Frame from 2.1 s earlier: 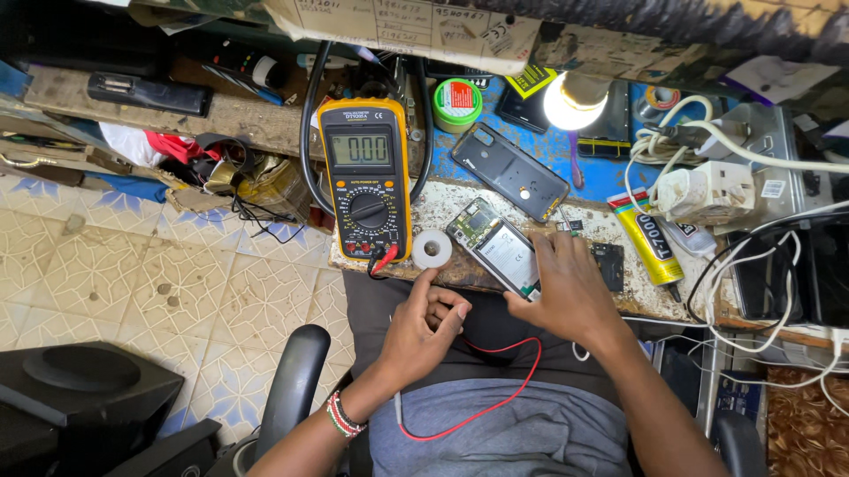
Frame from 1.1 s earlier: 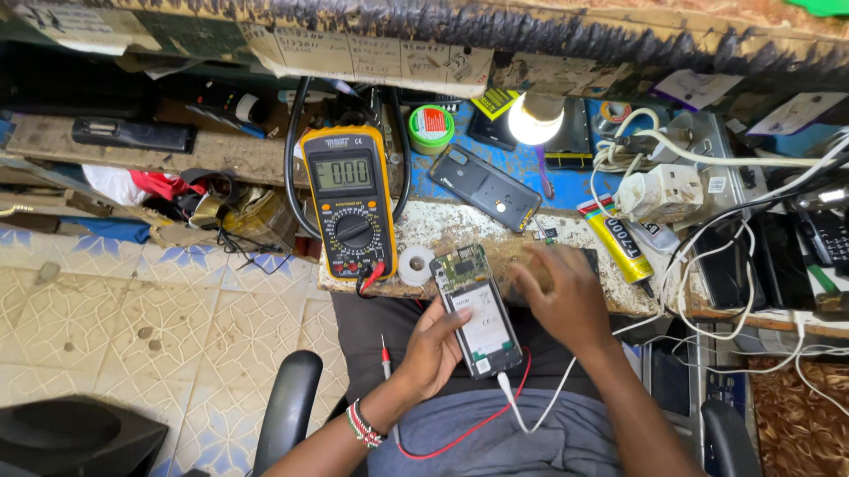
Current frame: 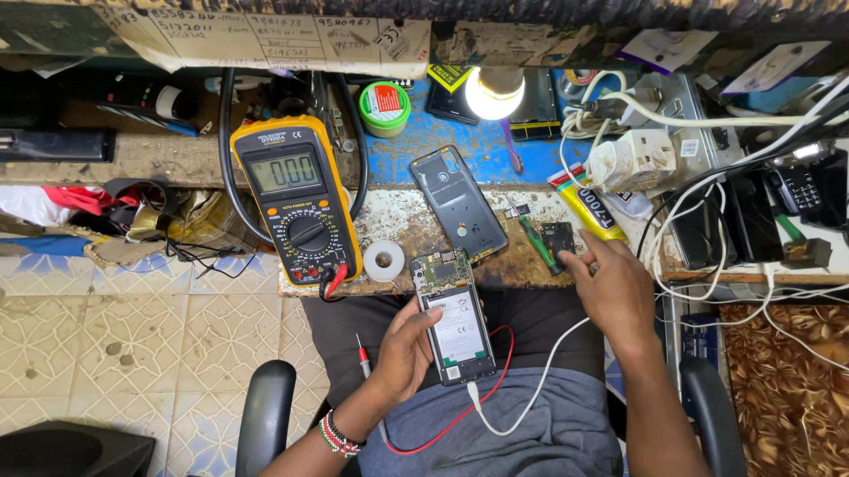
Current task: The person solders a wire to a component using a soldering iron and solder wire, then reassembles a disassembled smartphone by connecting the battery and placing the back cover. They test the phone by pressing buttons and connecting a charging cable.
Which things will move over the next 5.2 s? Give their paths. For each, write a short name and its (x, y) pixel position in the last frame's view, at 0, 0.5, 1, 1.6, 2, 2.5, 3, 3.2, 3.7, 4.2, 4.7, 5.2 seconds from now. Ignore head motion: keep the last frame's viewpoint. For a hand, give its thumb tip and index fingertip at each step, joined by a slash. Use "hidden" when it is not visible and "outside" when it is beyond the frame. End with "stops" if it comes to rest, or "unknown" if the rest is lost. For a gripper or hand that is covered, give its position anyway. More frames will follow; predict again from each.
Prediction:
opened black smartphone: (454, 318) (453, 316) (444, 316) (436, 318) (437, 318) (441, 316) (449, 302) (451, 287) (445, 329) stops
small black motherboard cover plate: (558, 240) (554, 236) (561, 240) (529, 278) (567, 244) (559, 248) stops
left hand: (441, 320)/(452, 297) (445, 320)/(454, 297) (443, 308)/(453, 303) (446, 309)/(447, 303) (447, 311)/(447, 301) (446, 318)/(448, 304) (447, 312)/(449, 299) (440, 309)/(445, 301) (448, 313)/(450, 317) (453, 317)/(452, 311) (449, 317)/(452, 308) (448, 305)/(448, 320)
right hand: (566, 263)/(583, 237) (563, 258)/(582, 241) (565, 260)/(591, 252) (534, 296)/(547, 285) (559, 259)/(584, 234) (481, 310)/(481, 299) (466, 296)/(462, 291) (474, 288)/(466, 279) (478, 318)/(481, 306) (471, 317)/(476, 292) (472, 309)/(475, 296) (465, 309)/(464, 298)

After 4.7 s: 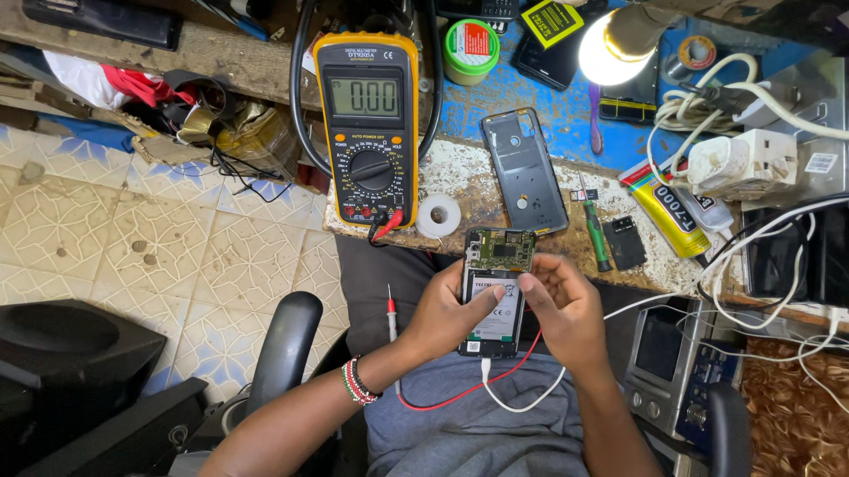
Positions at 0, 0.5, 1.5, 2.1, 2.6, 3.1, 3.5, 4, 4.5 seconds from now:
opened black smartphone: (495, 293) (492, 294) (505, 297) stops
left hand: (501, 289)/(505, 280) (505, 276)/(500, 292) (520, 291)/(515, 294) (519, 290)/(514, 294) (520, 292)/(516, 295) (518, 293)/(514, 296) (514, 293)/(509, 297) (510, 302)/(506, 309) (511, 299)/(506, 308)
right hand: (523, 285)/(527, 273) (517, 285)/(516, 273) (553, 262)/(549, 257) (561, 261)/(551, 256) (556, 259)/(551, 255) (558, 261)/(549, 256) (520, 283)/(522, 259) (521, 273)/(517, 265) (520, 273)/(516, 259)

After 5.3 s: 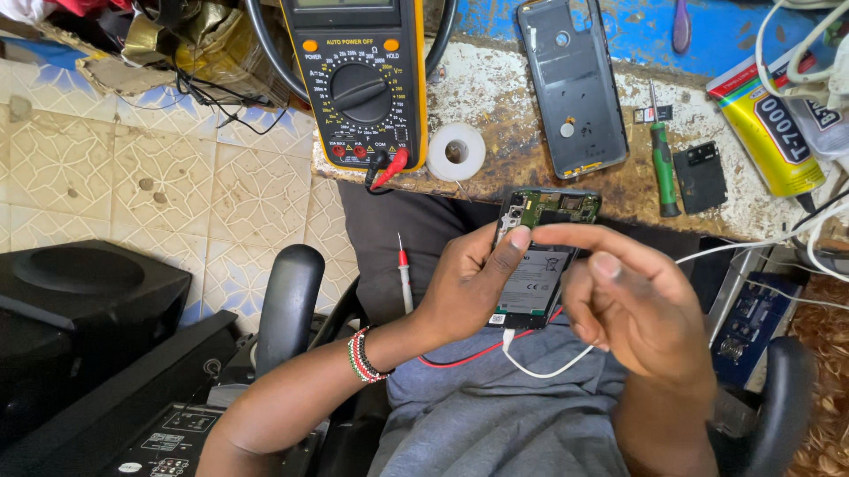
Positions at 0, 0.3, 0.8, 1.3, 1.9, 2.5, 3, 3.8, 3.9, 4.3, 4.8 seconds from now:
opened black smartphone: (540, 258) (536, 258) (536, 252) (537, 234) (499, 288) (496, 291) (509, 277) (503, 270) stops
left hand: (524, 242)/(557, 242) (519, 236)/(509, 270) (518, 238)/(525, 259) (494, 234)/(551, 228) (467, 315)/(545, 194) (488, 299)/(535, 194) (522, 265)/(526, 190) (528, 244)/(515, 193) stops
right hand: (600, 267)/(543, 238) (608, 237)/(528, 222) (632, 253)/(591, 235) (505, 316)/(566, 224) (517, 397)/(512, 271) (539, 398)/(498, 279) (550, 286)/(540, 284) (549, 271)/(545, 263) stops

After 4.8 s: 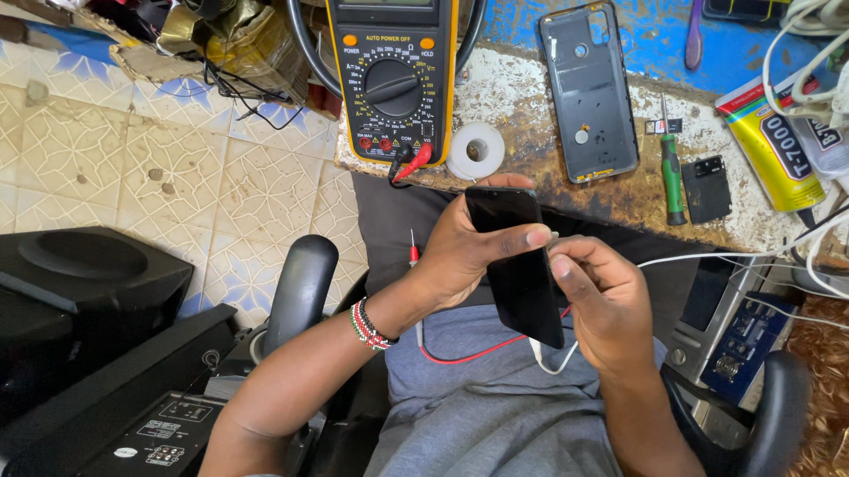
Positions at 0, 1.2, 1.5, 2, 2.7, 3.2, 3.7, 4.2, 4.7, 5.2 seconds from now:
opened black smartphone: (516, 268) (514, 264) (513, 264) (515, 261) (542, 252) (545, 253) (547, 255) (545, 253) (543, 253) (539, 245)
left hand: (545, 245)/(531, 195) (544, 242)/(529, 194) (544, 240)/(529, 193) (538, 234)/(525, 192) (496, 205)/(532, 196) (491, 209)/(541, 192) (487, 209)/(549, 186) (486, 210)/(553, 184) (486, 207)/(550, 180) (480, 194)/(538, 165)
right hand: (558, 274)/(553, 266) (555, 269)/(548, 262) (555, 269)/(547, 262) (562, 283)/(537, 267) (545, 333)/(536, 268) (550, 332)/(543, 265) (543, 341)/(536, 268) (545, 335)/(538, 265) (547, 324)/(541, 265) (538, 341)/(538, 277)

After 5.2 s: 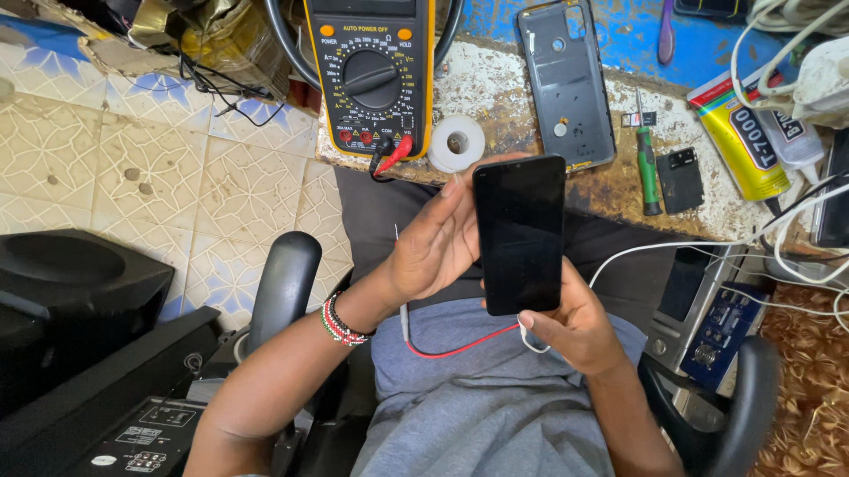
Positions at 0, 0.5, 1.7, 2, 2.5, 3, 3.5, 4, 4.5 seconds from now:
opened black smartphone: (520, 236) (519, 236) (500, 213) (497, 216) (503, 217) (506, 221) (507, 226) (509, 229) (491, 249)
left hand: (461, 186)/(517, 157) (459, 185)/(519, 156) (435, 169)/(466, 139) (427, 171)/(447, 146) (431, 174)/(452, 149) (434, 179)/(466, 160) (431, 180)/(496, 156) (435, 184)/(494, 155) (511, 227)/(487, 178)
right hand: (521, 331)/(520, 268) (521, 323)/(515, 273) (518, 325)/(540, 301) (535, 306)/(552, 305) (541, 307)/(552, 311) (581, 287)/(547, 270) (537, 303)/(533, 315) (555, 294)/(554, 324) (558, 324)/(520, 302)

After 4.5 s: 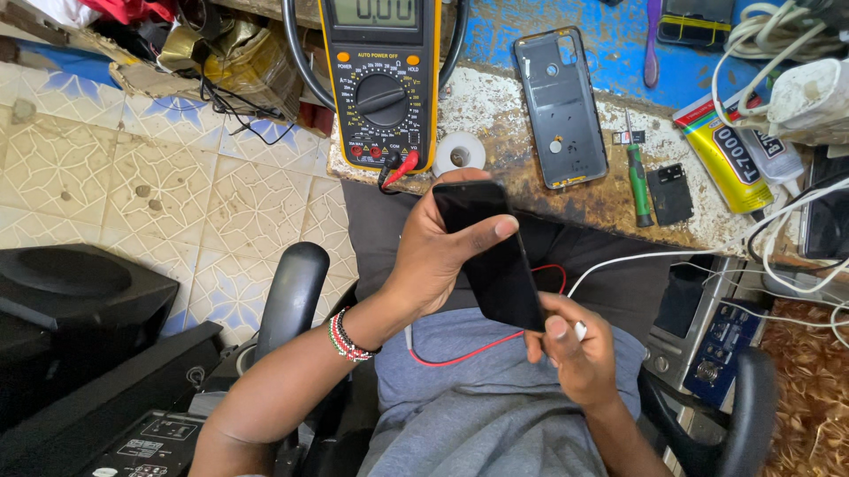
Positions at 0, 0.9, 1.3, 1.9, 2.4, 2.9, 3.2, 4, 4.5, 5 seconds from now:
opened black smartphone: (492, 256) (498, 275) (498, 275) (494, 272) (496, 274) (496, 276) (497, 284) (500, 285) (496, 277) (497, 276)
white charging cable: (613, 260) (633, 258) stops
left hand: (511, 234)/(489, 190) (527, 263)/(507, 209) (531, 265)/(506, 209) (529, 255)/(506, 209) (529, 257)/(507, 207) (525, 261)/(508, 209) (518, 263)/(515, 211) (522, 265)/(516, 213) (524, 260)/(509, 212) (527, 259)/(509, 213)
right hand: (556, 327)/(521, 309) (540, 286)/(529, 294) (540, 285)/(532, 296) (537, 281)/(529, 290) (537, 283)/(529, 292) (542, 284)/(529, 292) (536, 302)/(528, 306) (536, 299)/(533, 310) (538, 288)/(529, 297) (537, 286)/(527, 296)

